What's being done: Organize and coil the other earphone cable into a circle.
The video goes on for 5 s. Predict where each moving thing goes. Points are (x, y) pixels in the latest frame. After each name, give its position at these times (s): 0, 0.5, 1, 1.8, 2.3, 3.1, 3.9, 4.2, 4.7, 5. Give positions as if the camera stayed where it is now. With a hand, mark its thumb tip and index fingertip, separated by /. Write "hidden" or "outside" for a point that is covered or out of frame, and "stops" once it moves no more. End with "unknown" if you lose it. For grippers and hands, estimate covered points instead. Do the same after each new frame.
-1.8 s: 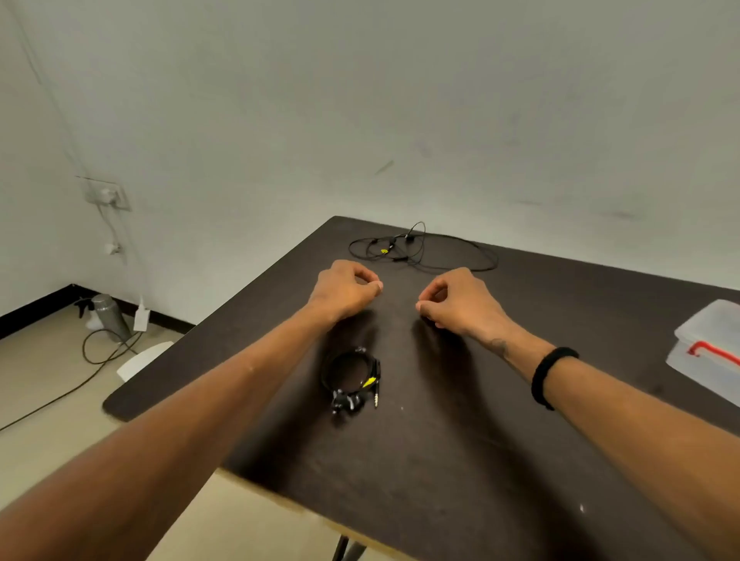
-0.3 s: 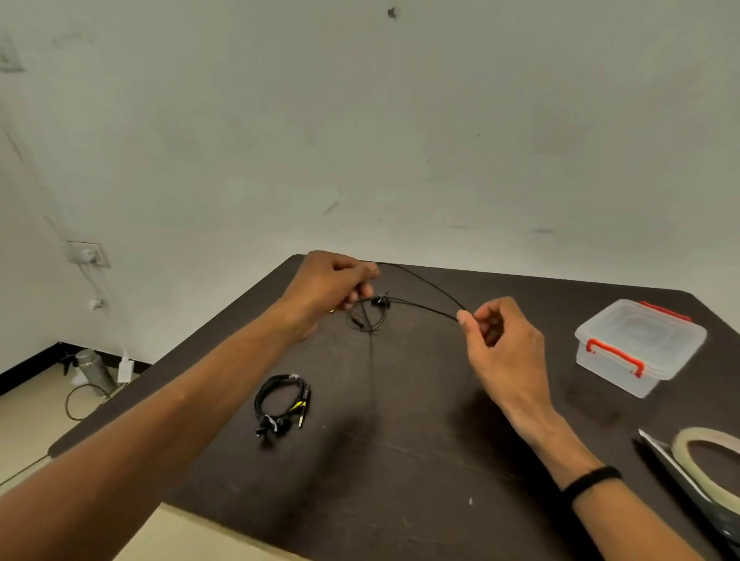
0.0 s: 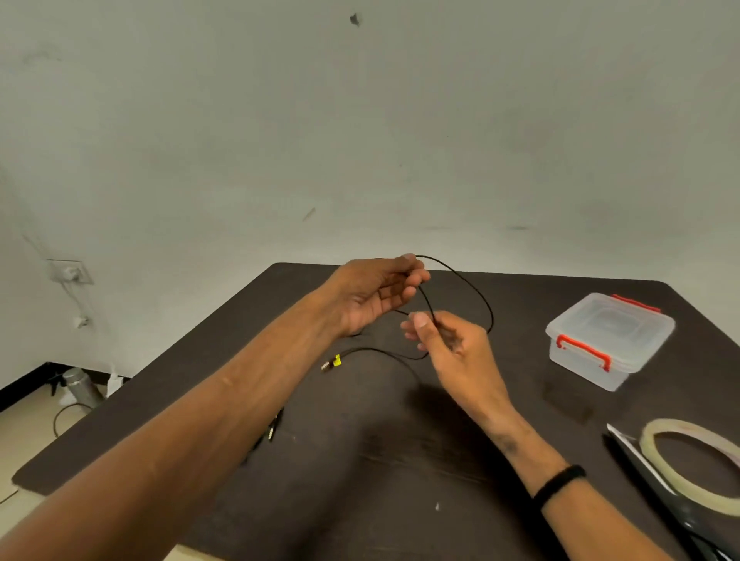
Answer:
black wired earphones with yellow tag: (430, 310) (434, 325) (418, 318) (415, 317) (403, 314) (421, 318) (423, 323) (394, 309) (426, 324) (408, 316)
left hand: (415, 259)/(424, 267) (457, 345)/(454, 358) (398, 305)/(410, 301) (381, 295)/(367, 311) (428, 332)/(430, 341) (409, 320)/(412, 323) (415, 328)/(414, 334) (421, 332)/(422, 336) (417, 331)/(416, 336) (424, 336)/(421, 340)
right hand: (419, 321)/(410, 321) (483, 303)/(459, 316) (420, 335)/(404, 347) (444, 338)/(436, 334) (451, 328)/(439, 327) (508, 320)/(496, 302) (457, 334)/(459, 304) (434, 336)/(430, 319) (472, 328)/(470, 324) (439, 346)/(431, 319)

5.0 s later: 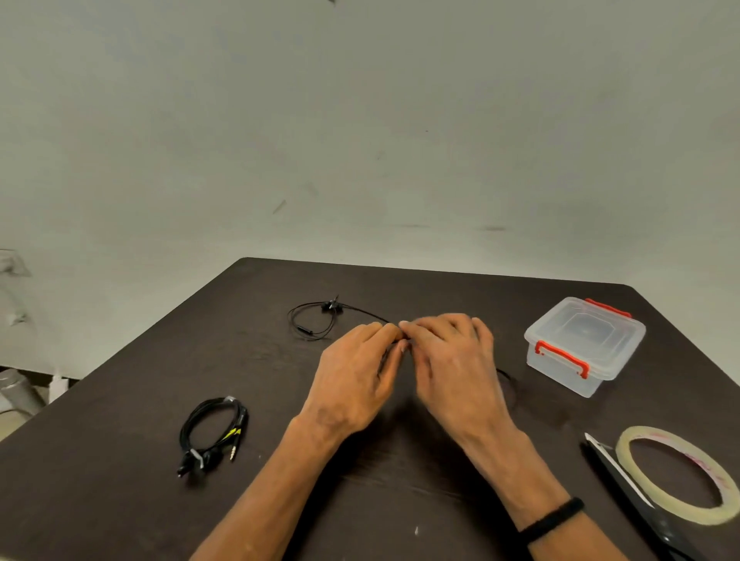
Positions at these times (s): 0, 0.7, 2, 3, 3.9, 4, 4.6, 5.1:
black wired earphones with yellow tag: (386, 322) (400, 333) (410, 333) (406, 333) (438, 317) (437, 316) (420, 330) (381, 339)
left hand: (403, 342)/(399, 346) (394, 336)/(391, 346) (368, 333)/(369, 347) (402, 333)/(402, 335) (337, 305)/(330, 325) (321, 306)/(315, 324) (325, 337)/(330, 321) (408, 382)/(416, 399)
right hand: (418, 352)/(410, 323) (418, 342)/(409, 326) (484, 315)/(466, 353) (414, 339)/(409, 311) (505, 324)/(490, 324) (499, 321)/(486, 322) (438, 320)/(433, 347) (396, 321)/(367, 347)

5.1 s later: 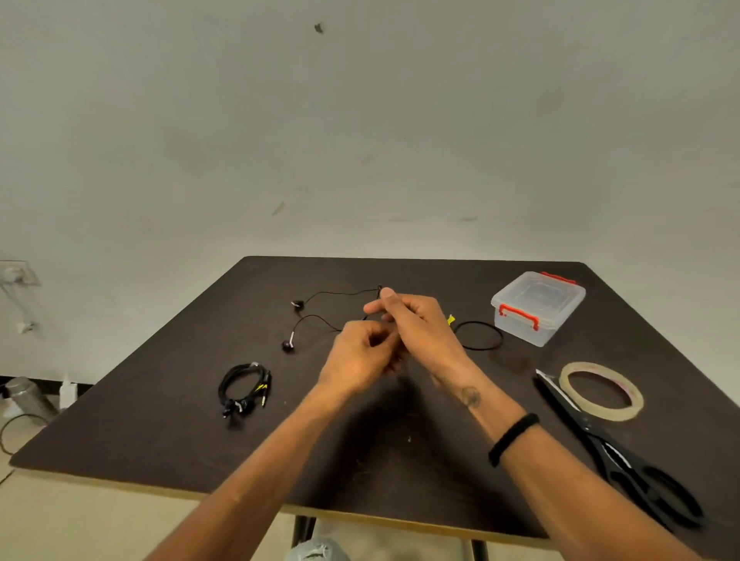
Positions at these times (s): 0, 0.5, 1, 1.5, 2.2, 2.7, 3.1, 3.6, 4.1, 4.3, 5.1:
black wired earphones with yellow tag: (376, 303) (392, 319) (385, 323) (379, 325) (402, 345) (394, 299) (375, 327) (357, 349) (370, 334) (356, 321) (505, 340)
left hand: (398, 334)/(405, 348) (372, 284)/(375, 295) (366, 300)/(379, 304) (316, 287)/(331, 293) (390, 332)/(373, 350) (364, 280)/(371, 281) (441, 327)/(458, 330) (467, 349)/(460, 370) (495, 366)/(474, 372) (481, 339)/(461, 348) (498, 352)/(505, 383)
right hand: (387, 287)/(366, 309) (403, 304)/(385, 326) (401, 332)/(397, 370) (422, 342)/(420, 377) (434, 337)/(427, 369) (458, 329)/(449, 361) (462, 321)/(447, 346) (489, 266)/(467, 261) (512, 272)/(495, 316) (476, 314)/(473, 364) (534, 256)/(496, 268)

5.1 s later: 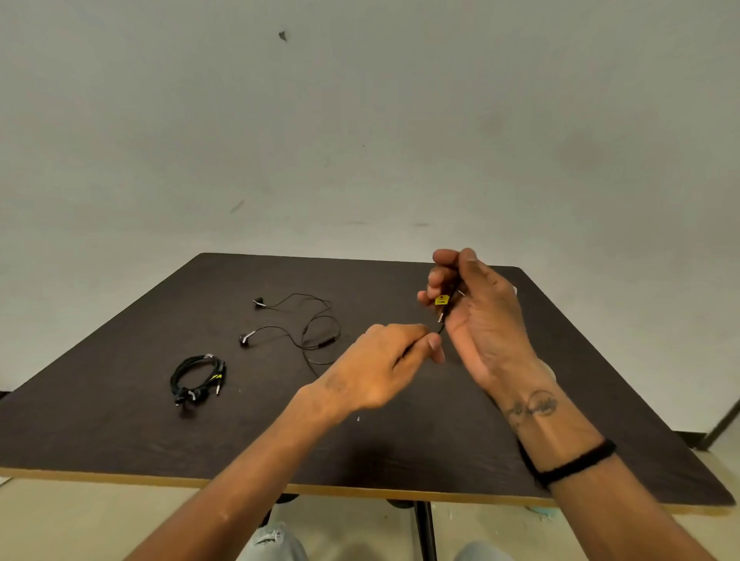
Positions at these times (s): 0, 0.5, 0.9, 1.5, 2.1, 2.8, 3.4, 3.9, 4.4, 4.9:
black wired earphones with yellow tag: (439, 324) (415, 342) (422, 330) (408, 330) (417, 330) (420, 348) (416, 347) (462, 305) (410, 362) (406, 352)
left hand: (434, 334)/(440, 361) (425, 301)/(397, 332) (414, 326)/(415, 351) (402, 310)/(379, 354) (407, 326)/(414, 354) (424, 312)/(397, 353) (416, 298)/(381, 330) (425, 329)/(409, 389) (420, 311)/(371, 332) (400, 334)/(404, 350)
right hand: (463, 252)/(433, 262) (415, 322)/(397, 356) (418, 314)/(409, 333) (412, 328)/(405, 352) (426, 297)/(400, 327) (448, 303)/(389, 333) (486, 270)/(366, 315) (547, 256)/(447, 256) (442, 313)/(373, 361) (468, 294)/(443, 365)

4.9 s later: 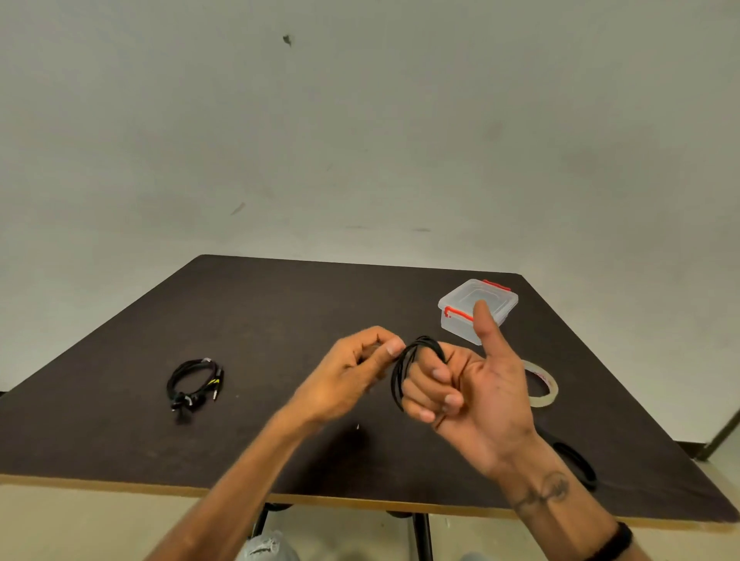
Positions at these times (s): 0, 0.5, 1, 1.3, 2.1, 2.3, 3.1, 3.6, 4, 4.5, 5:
black wired earphones with yellow tag: (408, 361) (422, 370) (421, 368) (419, 371) (423, 367) (418, 374) (420, 378) (418, 389) (409, 393) (402, 376) (403, 371)
left hand: (402, 342)/(405, 358) (411, 371)/(420, 365) (394, 347)/(403, 352) (408, 364)/(457, 397) (414, 374)/(418, 393) (393, 381)/(409, 380) (422, 376)/(435, 370) (417, 387)/(427, 386) (425, 404)/(418, 408) (405, 377)/(393, 378) (405, 372)/(405, 364)
right hand: (472, 302)/(446, 375) (448, 336)/(478, 382) (449, 335)/(480, 379) (445, 340)/(474, 386) (447, 350)/(469, 381) (447, 351)/(472, 380) (439, 345)/(472, 365) (433, 356)/(461, 375) (429, 361)/(453, 385) (413, 354)/(432, 386) (404, 378)/(401, 407)

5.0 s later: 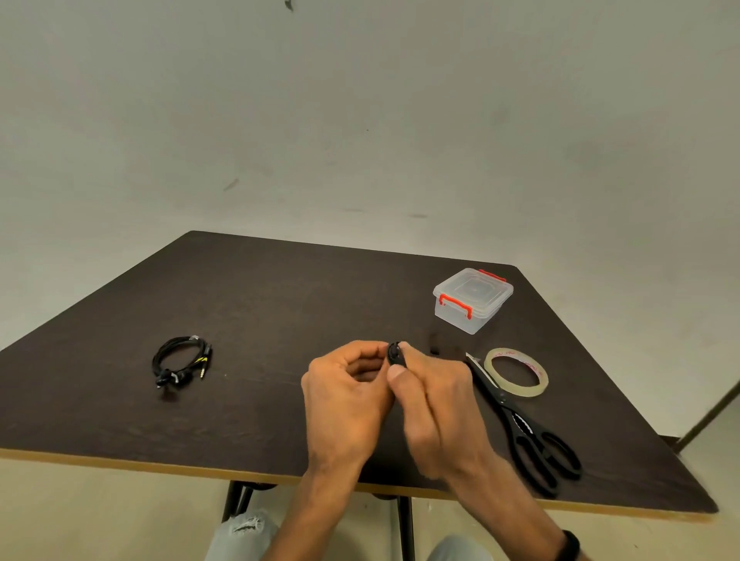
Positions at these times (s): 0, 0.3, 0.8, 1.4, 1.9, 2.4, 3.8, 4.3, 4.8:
black wired earphones with yellow tag: (397, 355) (395, 346) (394, 346) (390, 364) (387, 359) (381, 377) (384, 363) (373, 368) (378, 371)
left hand: (398, 356)/(399, 349) (394, 357)/(399, 334) (392, 361)/(391, 352) (371, 346)/(385, 337) (373, 337)/(371, 325) (359, 337)/(372, 325) (375, 369)/(374, 348) (350, 348)/(356, 331) (374, 368)/(361, 332)
right hand: (398, 362)/(394, 391) (384, 372)/(384, 388) (401, 347)/(412, 386) (410, 330)/(423, 358) (410, 334)/(414, 364) (405, 355)/(416, 379) (406, 346)/(417, 370) (385, 359)/(380, 370) (398, 356)/(389, 362)

